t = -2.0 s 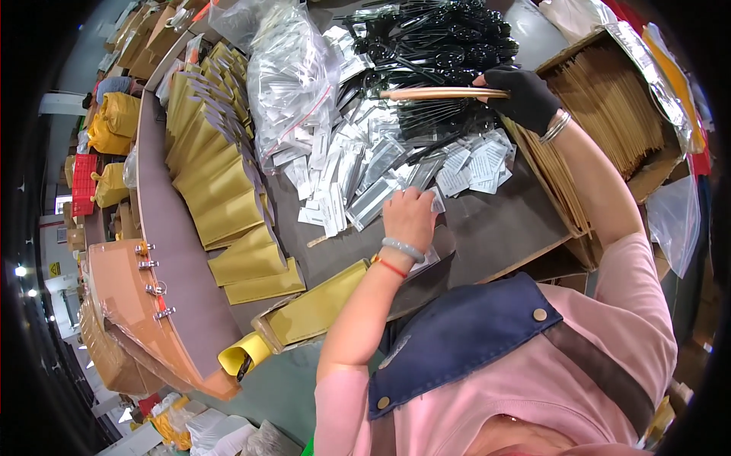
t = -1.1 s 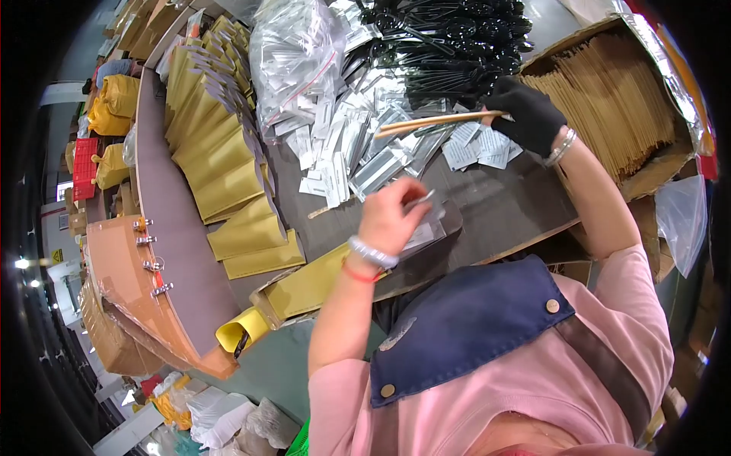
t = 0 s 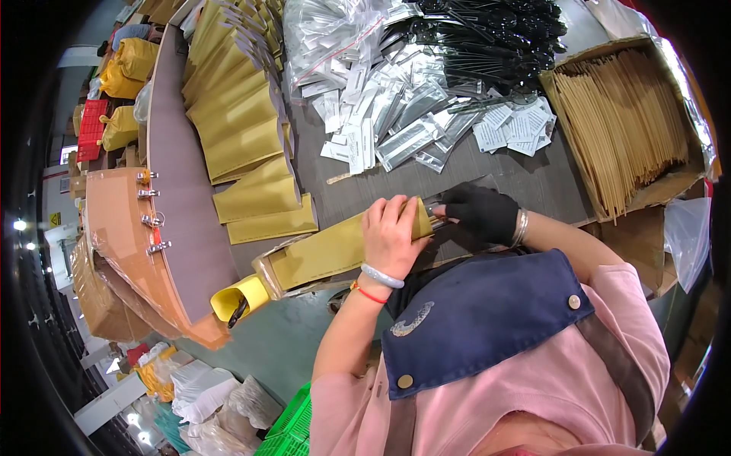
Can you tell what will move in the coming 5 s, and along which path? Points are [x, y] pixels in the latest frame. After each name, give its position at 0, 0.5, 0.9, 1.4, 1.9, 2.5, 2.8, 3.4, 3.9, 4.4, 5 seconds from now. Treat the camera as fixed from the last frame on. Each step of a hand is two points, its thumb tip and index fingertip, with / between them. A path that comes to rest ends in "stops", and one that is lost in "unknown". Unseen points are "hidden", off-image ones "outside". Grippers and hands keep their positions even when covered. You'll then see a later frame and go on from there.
metal scoop chute: [439, 210] [447, 207] [457, 186] [437, 214] [441, 209] stops
gold paper sleeve: [347, 244] [355, 238] [262, 197] [269, 198] stops
gold paper sleeve: hidden hidden [350, 243] [329, 249] [338, 246] [338, 246] [338, 246] [338, 246] [338, 246] [338, 246] [348, 242]
pair of wooden chopsticks: hidden hidden hidden hidden hidden hidden hidden [482, 94] [543, 49] [455, 135] [437, 217]
silver foil packet: hidden hidden hidden hidden [404, 147] [413, 143] [434, 198] [444, 210] [444, 210] [444, 210] hidden
left hand: [422, 240]/[416, 199] [420, 227]/[436, 210] [363, 219]/[338, 189] [400, 227]/[352, 200] [350, 158]/[339, 161] [405, 158]/[398, 139] [427, 208]/[421, 195] [483, 151]/[474, 127] [474, 140]/[470, 138] [423, 249]/[428, 226] [425, 240]/[419, 200]
right hand: [453, 224]/[437, 210] [458, 217]/[455, 184] [501, 206]/[499, 163] [471, 225]/[467, 184] [584, 137]/[592, 120] [626, 147]/[631, 136] [633, 145]/[639, 136] [525, 113]/[523, 96] [551, 93]/[552, 89] [474, 183]/[474, 180] [456, 218]/[446, 211]

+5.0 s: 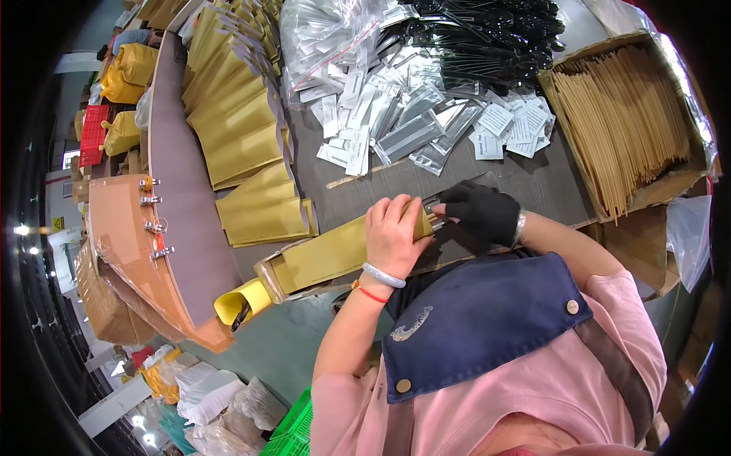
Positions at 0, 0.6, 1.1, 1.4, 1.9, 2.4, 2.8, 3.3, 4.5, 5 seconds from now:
metal scoop chute: [439, 210] [439, 210] [455, 180] [447, 198] [419, 220] [434, 208] stops
gold paper sleeve: [346, 246] [355, 243] [269, 196] [254, 199] stops
gold paper sleeve: hidden hidden [353, 244] [332, 250] stops
pair of wooden chopsticks: hidden hidden hidden hidden hidden hidden hidden [635, 77] [424, 218] [449, 213]
silver foil packet: hidden hidden [409, 137] [409, 137] [409, 137] [413, 135] [422, 145] [443, 218] stops
left hand: [425, 242]/[418, 203] [432, 232]/[433, 193] [331, 210]/[333, 191] [398, 226]/[356, 201] [391, 209]/[359, 180] [397, 155]/[390, 143] [415, 159]/[402, 151] [482, 166]/[480, 139] [418, 258]/[419, 227] [406, 256]/[390, 215]
right hand: [455, 219]/[445, 213] [440, 227]/[440, 205] [494, 203]/[494, 159] [490, 213]/[483, 171] [441, 223]/[428, 180] [633, 151]/[641, 143] [625, 145]/[632, 130] [636, 135]/[645, 123] [465, 207]/[458, 194] [496, 196]/[479, 186]

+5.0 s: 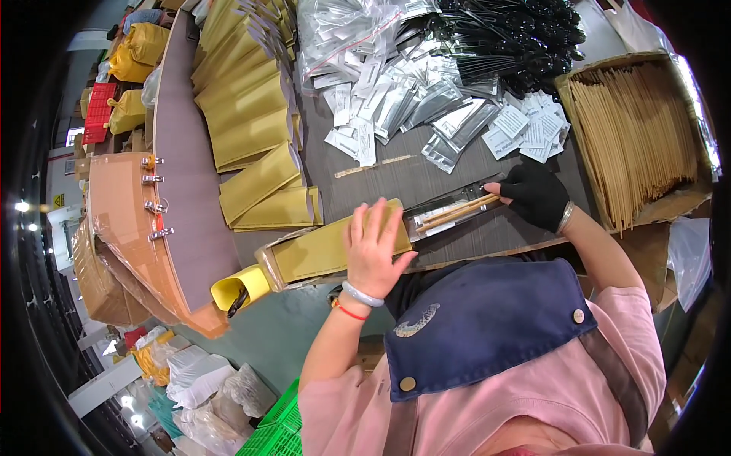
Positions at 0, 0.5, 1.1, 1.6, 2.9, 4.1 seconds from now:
gold paper sleeve: [337, 244] [353, 238] [358, 240] [352, 243] [348, 240] [344, 242]
left hand: [411, 253]/[399, 210] [427, 237]/[425, 193] [427, 234]/[443, 200] [418, 240]/[431, 202] [398, 234]/[412, 192] [403, 246]/[415, 204]
right hand: [506, 199]/[490, 188] [480, 207]/[476, 199] [475, 215]/[480, 208] [522, 203]/[524, 205] [581, 358]/[576, 361] [608, 178]/[610, 168]

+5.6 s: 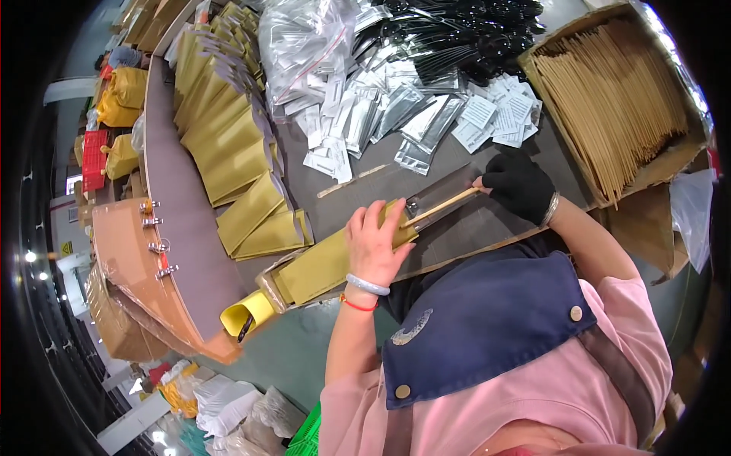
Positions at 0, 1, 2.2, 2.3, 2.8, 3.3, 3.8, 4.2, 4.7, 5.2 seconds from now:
metal scoop chute: [442, 198] [440, 207] [418, 218] [438, 210] stops
gold paper sleeve: [338, 258] [352, 248] [253, 218] stops
pair of wooden chopsticks: hidden hidden hidden hidden hidden [642, 64] [429, 65] [436, 62] [430, 234] [448, 210]
silver foil packet: hidden hidden hidden hidden [370, 114] [389, 144] [437, 214] stops
left hand: [406, 246]/[402, 202] [417, 237]/[426, 204] [368, 186]/[339, 174] [348, 167]/[328, 165] [370, 131]/[362, 131] [385, 157]/[367, 137] [439, 206]/[434, 180] [470, 120]/[467, 112] [425, 245]/[428, 219] [394, 260]/[376, 219]
right hand: [485, 190]/[481, 185] [447, 225]/[443, 186] [439, 222]/[423, 179] [484, 169]/[479, 135] [617, 128]/[624, 124] [642, 125]/[650, 119] [483, 60]/[479, 49] [490, 56]/[488, 45] [467, 194]/[462, 185] [502, 188]/[482, 179]

